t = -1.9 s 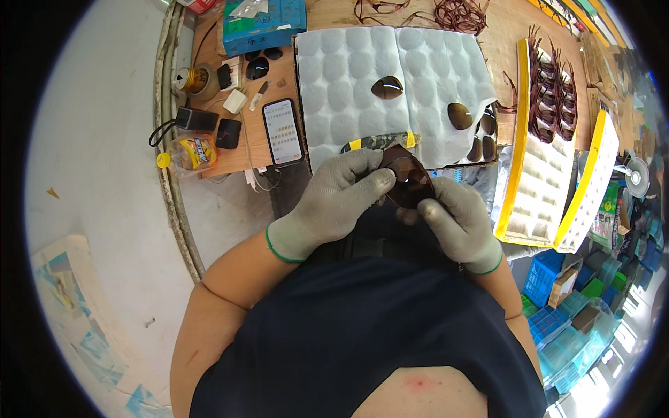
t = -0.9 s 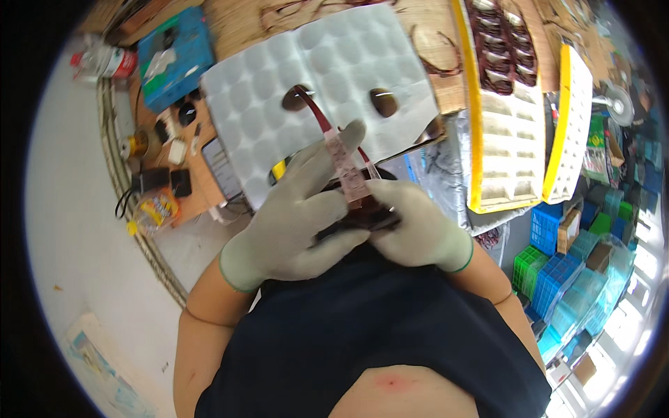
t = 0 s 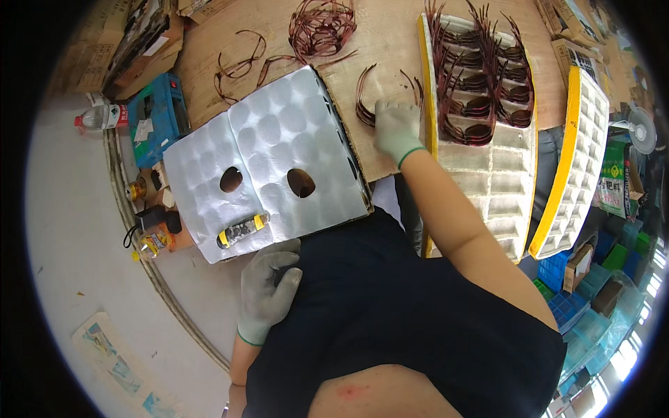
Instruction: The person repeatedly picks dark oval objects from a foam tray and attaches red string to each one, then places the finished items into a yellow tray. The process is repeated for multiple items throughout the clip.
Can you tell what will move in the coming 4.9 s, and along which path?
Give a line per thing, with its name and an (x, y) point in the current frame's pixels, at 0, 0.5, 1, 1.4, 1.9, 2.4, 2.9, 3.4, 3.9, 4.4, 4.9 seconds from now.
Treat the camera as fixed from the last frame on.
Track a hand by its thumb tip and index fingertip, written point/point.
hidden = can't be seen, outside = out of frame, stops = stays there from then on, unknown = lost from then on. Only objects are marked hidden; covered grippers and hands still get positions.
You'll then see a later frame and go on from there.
dark red sunglasses: (389, 113) (399, 115) (511, 139) stops
stack of dark red sunglasses: (378, 117) (398, 116) (510, 138) stops
dark red glasses frame: (224, 90) (224, 90) (224, 90) (220, 106) (172, 97) (203, 286) (217, 280) (242, 287) (262, 271) (233, 274) (233, 283)
brown oval lens: (231, 179) (231, 179) (231, 179) (231, 179) (231, 179) (230, 178) (216, 285) (243, 291) (261, 266) (228, 270) (228, 285)
left hand: (295, 271)/(293, 259) (301, 269)/(303, 255) (318, 241)/(319, 223) (223, 108)/(215, 104) (171, 89)/(173, 88) (207, 304)/(208, 299) (212, 291)/(219, 280) (234, 309)/(251, 293) (251, 289)/(267, 269) (224, 290)/(231, 268) (223, 296)/(231, 282)
right hand: (384, 127)/(384, 110) (406, 125)/(404, 119) (504, 149)/(505, 135) (520, 164)/(520, 139) (261, 204)/(265, 186) (233, 184)/(238, 167) (227, 290)/(222, 273) (253, 285)/(256, 285) (275, 259)/(287, 264) (238, 260)/(243, 267) (234, 299)/(240, 287)

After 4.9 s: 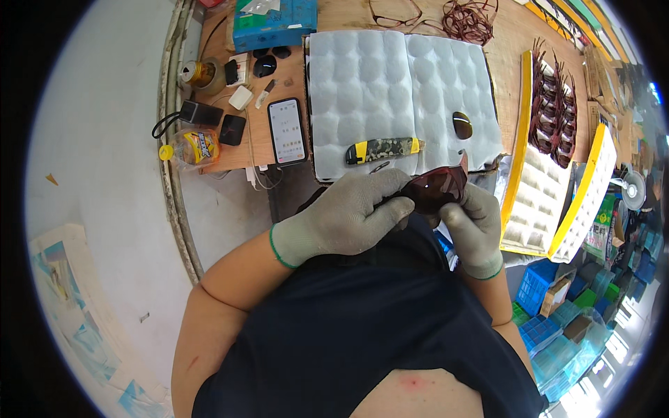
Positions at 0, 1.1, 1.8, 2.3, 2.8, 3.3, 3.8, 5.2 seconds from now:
dark red glasses frame: (420, 192) (526, 192) (522, 172) (441, 181) (404, 188) (405, 195) (417, 190) (507, 122)
brown oval lens: (436, 188) (521, 199) (529, 190) hidden hidden hidden hidden hidden
brown oval lens: (462, 125) (462, 125) (467, 139) (441, 174) (405, 183) (402, 188) (420, 183) hidden
left hand: (404, 208)/(413, 193) (509, 200)/(504, 190) (468, 148)/(467, 132) (424, 174)/(437, 167) (388, 191)/(406, 182) (388, 184)/(397, 185) (407, 205)/(410, 182) (380, 162)/(383, 140)
right hand: (443, 206)/(428, 200) (523, 215)/(521, 190) (514, 193)/(514, 169) (451, 211)/(433, 199) (425, 210)/(399, 201) (416, 222)/(411, 211) (424, 218)/(430, 202) (451, 139)/(461, 138)

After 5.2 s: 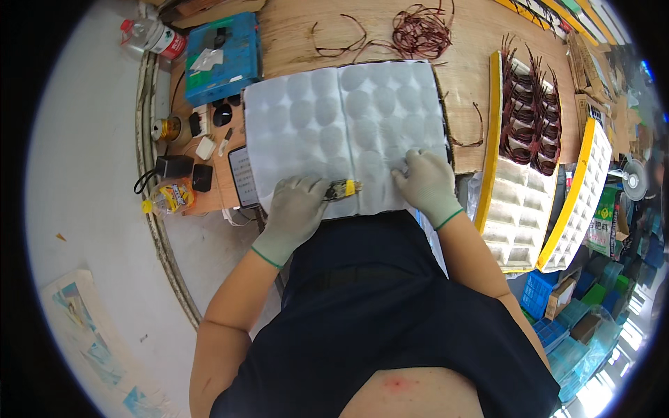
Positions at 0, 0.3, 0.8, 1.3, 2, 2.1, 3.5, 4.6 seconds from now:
dark red glasses frame: (340, 48) (340, 48) (340, 48) (340, 48) (340, 48) (340, 48) (340, 48) (299, 43)
yellow camouflage utility knife: (332, 190) (324, 211) (292, 242) (320, 198) (298, 198) stops
white cover sheet: (345, 134) (335, 138) (326, 139) (484, 146) (450, 277) (449, 274) hidden hidden
brown oval lens: hidden hidden hidden (319, 85) hidden hidden (327, 76) (397, 46)
left hand: (325, 203)/(326, 181) (312, 225)/(312, 200) (284, 257)/(276, 232) (307, 210)/(312, 187) (378, 244)/(380, 214) (383, 247)/(384, 217) (280, 247)/(276, 231) (315, 49)/(308, 50)
right hand: (400, 169)/(412, 166) (391, 160)/(400, 160) (330, 181)/(345, 172) (524, 223)/(534, 226) (461, 268)/(465, 266) (458, 266)/(461, 262) (330, 88)/(351, 73) (394, 47)/(392, 45)

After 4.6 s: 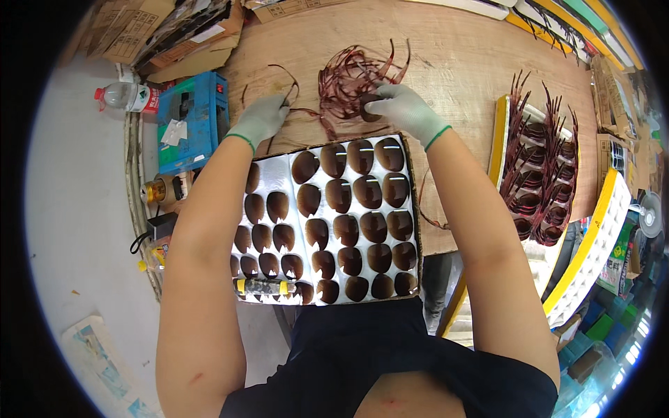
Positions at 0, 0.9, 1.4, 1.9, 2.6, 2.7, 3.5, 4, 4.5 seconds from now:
dark red glasses frame: (270, 99) (246, 308) (277, 343) (323, 344) (283, 335) (277, 333) (276, 363) (308, 338) (419, 291)
brown oval lens: (370, 107) (221, 341) (257, 365) (315, 367) (267, 354) (261, 352) (249, 381) (290, 360) (416, 326)
left hand: (286, 107)/(281, 105) (248, 328)/(249, 309) (264, 363)/(279, 350) (306, 365)/(317, 348) (270, 348)/(280, 336) (264, 348)/(271, 333) (263, 377)/(264, 357) (297, 357)/(298, 332) (318, 159)/(291, 147)
right hand: (369, 105)/(371, 98) (248, 331)/(240, 310) (288, 357)/(281, 341) (343, 360)/(330, 344) (298, 333)/(296, 331) (292, 332)/(291, 331) (278, 382)/(281, 359) (309, 352)/(322, 325) (418, 326)/(425, 290)

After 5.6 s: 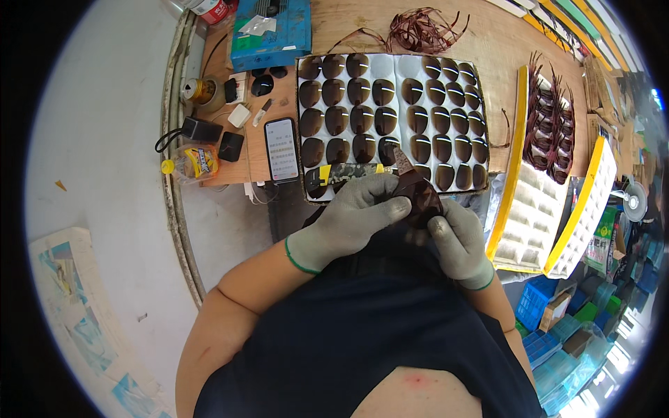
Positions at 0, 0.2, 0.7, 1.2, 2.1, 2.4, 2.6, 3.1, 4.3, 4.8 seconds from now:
dark red glasses frame: (418, 201) (408, 209) (399, 223) (416, 227) (476, 141) (500, 137) stops
dark red glasses frame: (363, 36) (363, 36) (363, 36) (363, 36) (358, 49) (365, 6) (356, 63) (362, 218) (375, 228) (385, 233)
brown oval lens: (417, 195) (407, 204) (397, 215) (413, 233) hidden hidden hidden hidden hidden hidden
brown oval lens: (383, 92) (383, 92) (383, 92) (383, 92) (383, 92) (383, 92) (377, 94) (402, 122) (385, 230) (394, 233)
left hand: (408, 202)/(422, 195) (397, 213)/(402, 213) (381, 246)/(382, 223) (397, 245)/(422, 214) (353, 46)/(339, 42) (361, 24)/(343, 13) (379, 93)/(346, 63) (355, 240)/(360, 230) (359, 257)/(368, 244) (370, 262)/(379, 227)
right hand: (432, 218)/(413, 212) (419, 233)/(405, 228) (394, 254)/(404, 240) (396, 258)/(391, 214) (472, 148)/(469, 145) (477, 119)/(479, 113) (388, 104)/(397, 96) (402, 125)/(406, 116) (404, 227)/(387, 238) (396, 256)/(391, 248)

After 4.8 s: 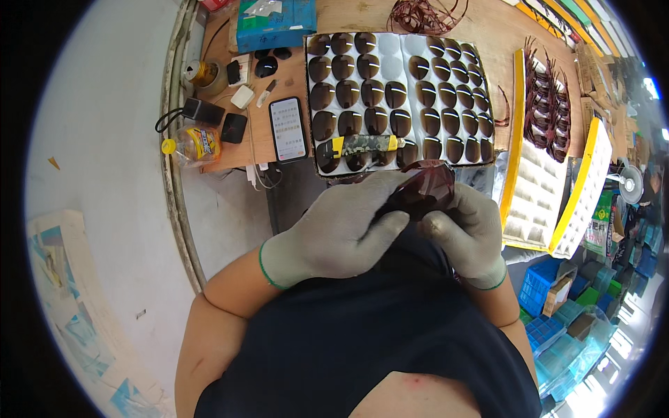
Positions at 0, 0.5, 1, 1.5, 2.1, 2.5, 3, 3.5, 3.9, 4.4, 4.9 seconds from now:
dark red glasses frame: (503, 119) (503, 119) (503, 119) (503, 119) (503, 119) (503, 119) (503, 119) (503, 119) (503, 119) (491, 110) (502, 115)
dark red glasses frame: (410, 195) (461, 162) (547, 98) (507, 106) (411, 156) (418, 162) (470, 150) (527, 142) (501, 116) (494, 107) (503, 112)
brown oval lens: (423, 190) (442, 184) (469, 180) (455, 188) hidden hidden hidden hidden hidden hidden hidden
brown oval lens: (419, 67) (419, 67) (412, 68) (472, 132) (411, 169) (413, 182) (432, 168) (476, 175) hidden hidden hidden
left hand: (403, 221)/(408, 185) (432, 204)/(433, 174) (417, 74)/(394, 63) (462, 130)/(454, 124) (398, 173)/(404, 179) (397, 198)/(383, 198) (424, 195)/(418, 172) (464, 181)/(476, 157) (448, 148)/(453, 136) (446, 164)/(451, 146) (446, 162)/(451, 147)
right hand: (428, 214)/(419, 210) (449, 197)/(456, 167) (510, 167)/(505, 120) (482, 170)/(473, 146) (426, 200)/(403, 196) (427, 202)/(411, 205) (432, 210)/(436, 201) (461, 192)/(455, 165) (483, 127)/(484, 116) (472, 121)/(471, 110) (481, 126)/(478, 121)

